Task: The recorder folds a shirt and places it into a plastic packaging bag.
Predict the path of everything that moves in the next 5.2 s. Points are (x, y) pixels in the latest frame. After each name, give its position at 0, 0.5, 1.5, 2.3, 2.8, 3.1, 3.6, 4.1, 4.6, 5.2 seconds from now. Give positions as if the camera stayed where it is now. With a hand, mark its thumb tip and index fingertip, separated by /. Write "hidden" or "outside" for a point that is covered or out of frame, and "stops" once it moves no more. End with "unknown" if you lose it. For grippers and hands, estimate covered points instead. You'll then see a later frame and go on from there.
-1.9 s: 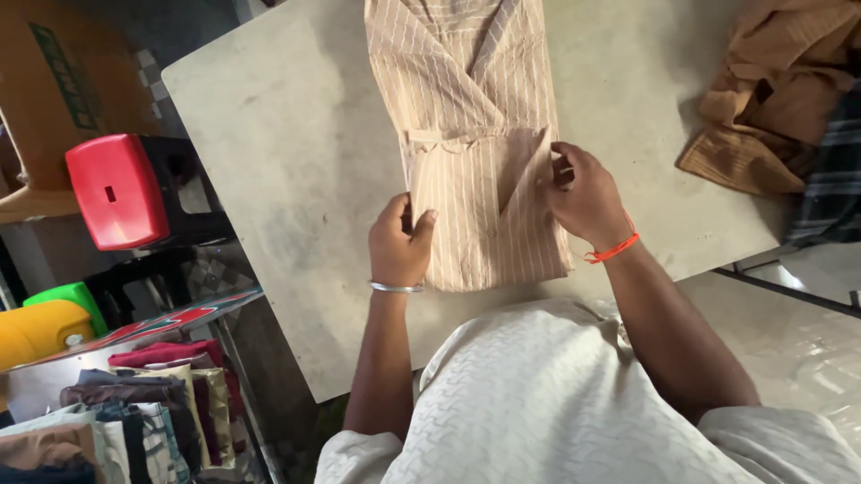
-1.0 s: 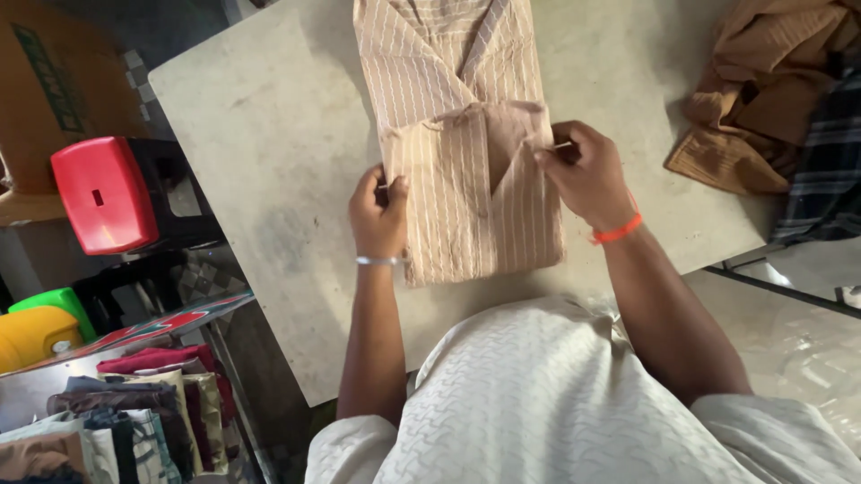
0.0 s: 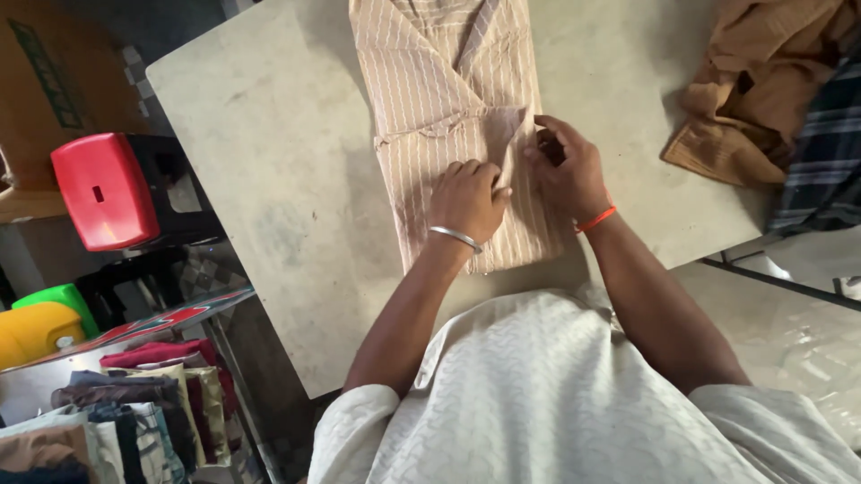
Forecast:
beige striped shirt: (455, 121) (455, 120) (454, 114) (454, 114) (454, 114) (454, 114) (461, 121) (462, 121) (479, 210) (473, 183)
left hand: (510, 191)/(492, 168) (508, 185)/(495, 164) (498, 172)/(484, 134) (477, 179)/(450, 133) (460, 178)/(451, 144) (462, 171)/(443, 130) (443, 301)/(435, 271) (423, 288)/(431, 273) (433, 333)/(429, 324) (390, 140)/(384, 130)
right hand: (530, 151)/(539, 122) (525, 157)/(540, 117) (523, 166)/(537, 118) (481, 190)/(485, 141) (478, 185)/(481, 136) (480, 190)/(484, 138) (540, 288)/(534, 269) (549, 279)/(540, 264) (592, 318)/(589, 307) (529, 122)/(540, 79)

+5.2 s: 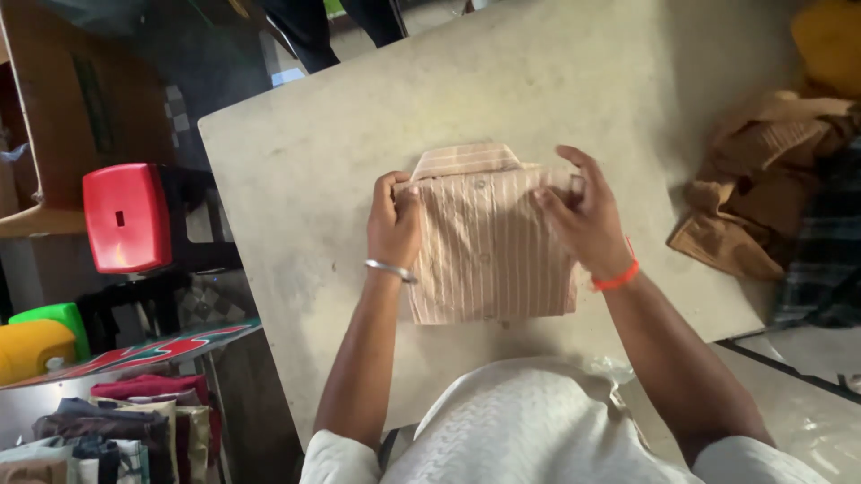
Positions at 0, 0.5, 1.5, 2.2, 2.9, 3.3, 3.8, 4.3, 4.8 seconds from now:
left hand: (416, 193)/(411, 182) (459, 201)/(436, 158) (432, 204)/(411, 186) (477, 343)/(481, 321) (439, 241)/(408, 225) (434, 235)/(416, 216) (425, 247)/(408, 228) (482, 228)/(457, 189) (463, 183)/(456, 156)
right hand: (547, 191)/(560, 154) (493, 193)/(510, 142) (522, 187)/(527, 166) (564, 318)/(556, 282) (530, 206)/(556, 163) (532, 205)/(536, 180) (545, 214)/(551, 183) (493, 220)/(490, 176) (600, 259)/(598, 250)

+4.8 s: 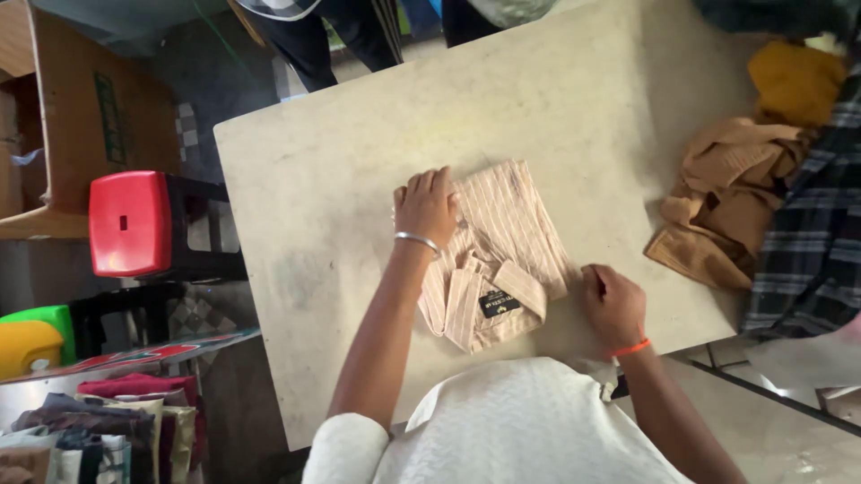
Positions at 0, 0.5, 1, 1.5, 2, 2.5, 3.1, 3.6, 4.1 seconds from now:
beige striped shirt: (487, 255) (466, 260) (452, 244) (467, 249) (471, 253) (470, 258) (458, 255) (459, 269) (459, 269)
left hand: (451, 192)/(446, 166) (438, 209)/(423, 206) (414, 297)/(400, 326) (416, 270)/(404, 253) (426, 269)/(421, 270) (432, 258)/(405, 242) (403, 252)/(401, 245) (455, 250)/(432, 214) (464, 253)/(441, 213)
right hand: (579, 269)/(577, 260) (599, 259)/(594, 258) (593, 258)/(591, 259) (571, 252)/(572, 245) (517, 240)/(523, 214) (518, 233)/(542, 198) (515, 236)/(521, 203) (478, 250)/(487, 205) (551, 334)/(554, 312)

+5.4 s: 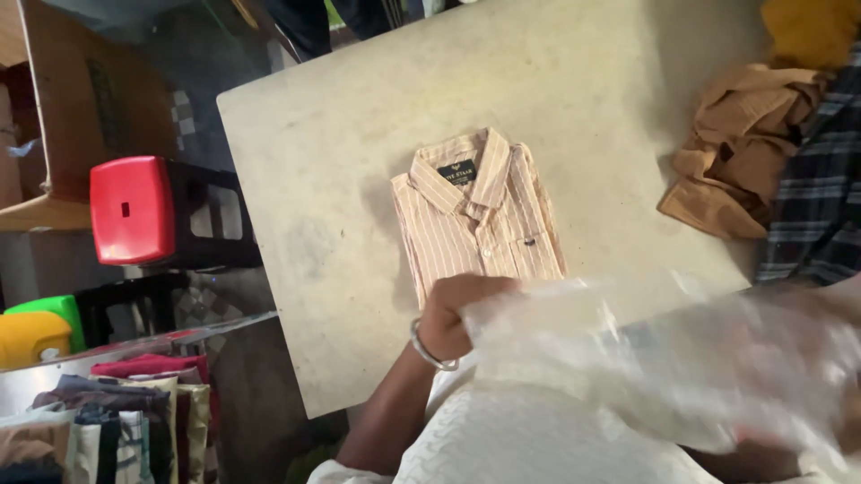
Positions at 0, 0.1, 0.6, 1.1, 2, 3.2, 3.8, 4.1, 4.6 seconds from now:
clear plastic packaging bag: (652, 352) (608, 277) (458, 251) (440, 285) (430, 282) (425, 257) (444, 255) (419, 256) (390, 271)
left hand: (507, 321)/(514, 282) (468, 289)/(476, 270) (401, 273)/(406, 250) (368, 288)/(348, 281) (307, 258)/(273, 264) (329, 313)/(308, 298) (316, 329)/(338, 316) (313, 327)/(321, 318) (405, 292)/(359, 257)
right hand: (814, 353)/(837, 288) (726, 337)/(746, 232) (537, 290)/(530, 245) (548, 289)/(523, 239) (565, 267)/(556, 219) (531, 293)/(527, 231) (568, 247)/(563, 220) (552, 250)/(557, 236) (527, 244)/(523, 222)

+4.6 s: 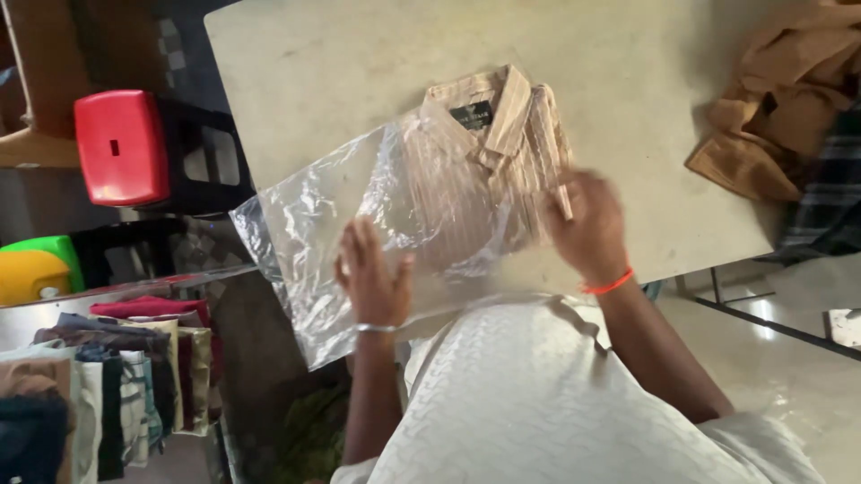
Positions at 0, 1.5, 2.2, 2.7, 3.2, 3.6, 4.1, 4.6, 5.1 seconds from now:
beige striped shirt: (484, 168) (632, 198) (686, 121) (608, 126) (518, 169) (507, 167) (505, 192) (510, 197) (477, 183)
clear plastic packaging bag: (387, 231) (378, 207) (374, 210) (377, 206) (359, 222) (356, 218) (361, 207) (361, 197) (349, 196)
left hand: (403, 254)/(355, 216) (479, 237)/(441, 175) (452, 221)/(447, 186) (451, 220)/(440, 183) (478, 234)/(453, 186) (492, 242)/(449, 183) (483, 242)/(456, 185) (463, 231)/(458, 191) (465, 239)/(464, 199)
right hand: (533, 207)/(530, 184) (672, 226)/(669, 217) (704, 176)/(718, 156) (621, 192)/(641, 170) (558, 255)/(579, 205) (593, 149)/(629, 121) (568, 199)/(581, 179) (555, 195)/(559, 169) (526, 177)/(535, 149)

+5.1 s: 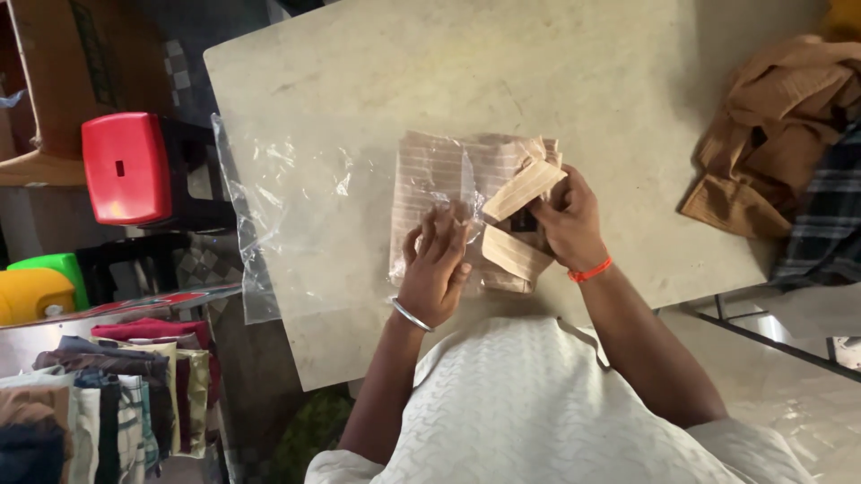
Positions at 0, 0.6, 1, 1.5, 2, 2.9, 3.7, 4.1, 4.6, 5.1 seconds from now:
beige striped shirt: (476, 212) (470, 232) (464, 244) (464, 244) (464, 244) (449, 193) (491, 168) (491, 168) (492, 203) (495, 200)
clear plastic packaging bag: (350, 219) (388, 143) (409, 151) (429, 157) (457, 196) (529, 197) (506, 123) (506, 123) (490, 155) (492, 137)
left hand: (465, 263)/(464, 223) (444, 276)/(400, 215) (439, 301)/(356, 255) (400, 287)/(379, 259) (398, 336)/(379, 302) (434, 387)/(419, 326) (494, 317)/(482, 283) (429, 236)/(390, 204) (420, 236)/(418, 232) (425, 240)/(421, 243)
right hand: (526, 200)/(535, 172) (576, 181)/(580, 141) (572, 205)/(580, 174) (561, 218)/(560, 214) (582, 311)/(581, 312) (747, 142)/(742, 153) (559, 284)/(572, 257) (563, 235)/(613, 184) (571, 218)/(569, 223) (598, 218)/(597, 200)

